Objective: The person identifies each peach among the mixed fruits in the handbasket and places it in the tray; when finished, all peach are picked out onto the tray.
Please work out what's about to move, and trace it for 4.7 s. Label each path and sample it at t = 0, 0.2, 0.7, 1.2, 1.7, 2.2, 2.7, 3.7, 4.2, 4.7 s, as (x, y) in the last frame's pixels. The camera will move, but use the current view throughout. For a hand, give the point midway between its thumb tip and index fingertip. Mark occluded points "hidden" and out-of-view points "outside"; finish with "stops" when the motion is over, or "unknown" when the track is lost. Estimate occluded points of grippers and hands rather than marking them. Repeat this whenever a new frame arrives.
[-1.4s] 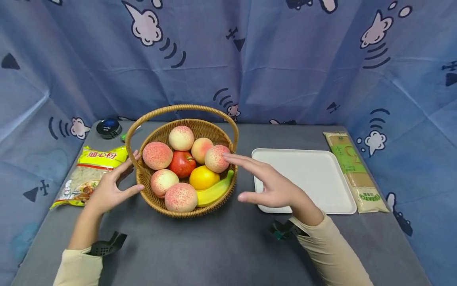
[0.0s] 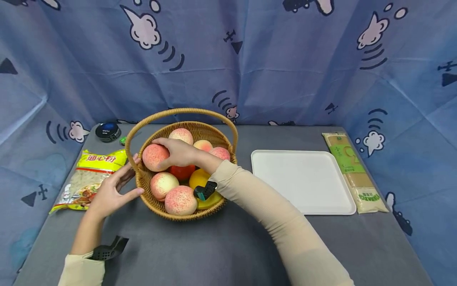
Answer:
speckled pink peach: (156, 157) (156, 157) (166, 157) (232, 160) (272, 159) (267, 157) (267, 157) (264, 160) stops
right hand: (162, 153) (162, 154) (174, 155) (243, 160) (280, 157) (276, 155) (277, 156) (265, 161) (212, 158) (186, 132)

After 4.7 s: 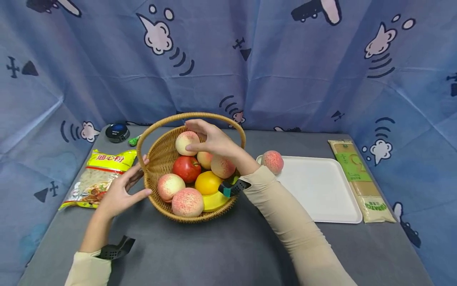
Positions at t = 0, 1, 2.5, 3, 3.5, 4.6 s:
speckled pink and cream peach: (187, 144) (187, 143) (183, 148) (215, 160) (278, 153) (300, 163)
right hand: (194, 135) (194, 136) (192, 144) (225, 160) (289, 153) (309, 160)

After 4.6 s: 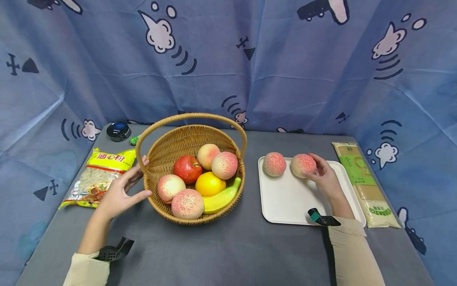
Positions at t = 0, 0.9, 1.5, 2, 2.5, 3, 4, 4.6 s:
large speckled pink peach: (187, 204) (187, 204) (187, 204) (187, 204) (187, 204) (187, 205) (207, 184) (274, 169)
right hand: (312, 162) (315, 160) (260, 178) (203, 194) (191, 200) (193, 203) (217, 182) (289, 168)

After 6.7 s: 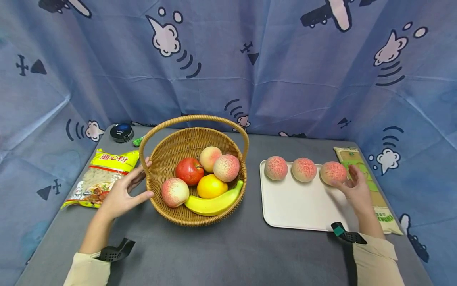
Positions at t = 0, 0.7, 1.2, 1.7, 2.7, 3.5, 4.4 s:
red and cream peach: (175, 192) (175, 192) (175, 192) (175, 192) (176, 194) (176, 198) (194, 177)
right hand: (349, 170) (306, 170) (248, 176) (191, 164) (173, 183) (178, 196) (200, 174)

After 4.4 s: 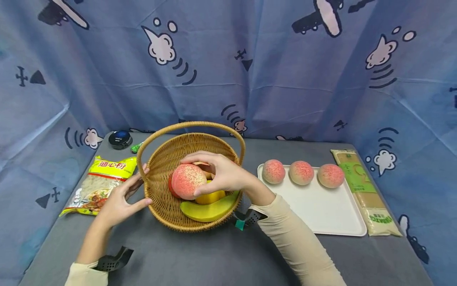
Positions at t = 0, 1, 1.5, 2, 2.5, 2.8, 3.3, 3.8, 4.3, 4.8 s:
red and cream peach: (189, 181) (278, 188) (278, 202) (277, 204) (273, 204) stops
right hand: (196, 178) (290, 188) (288, 199) (286, 203) (289, 202) (287, 195) (243, 176) (203, 152) (198, 153) (201, 159)

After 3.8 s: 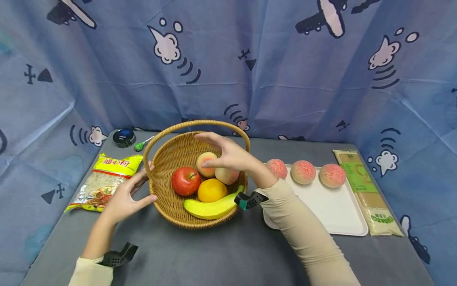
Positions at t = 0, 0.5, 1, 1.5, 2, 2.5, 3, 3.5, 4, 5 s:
smooth yellow-pink peach: (207, 164) (207, 164) (207, 164) (205, 165) (205, 165) (201, 160) (192, 150) (200, 160) (248, 178) (313, 203)
right hand: (207, 150) (202, 152) (205, 157) (209, 162) (209, 164) (205, 158) (197, 146) (206, 155) (258, 174) (322, 197)

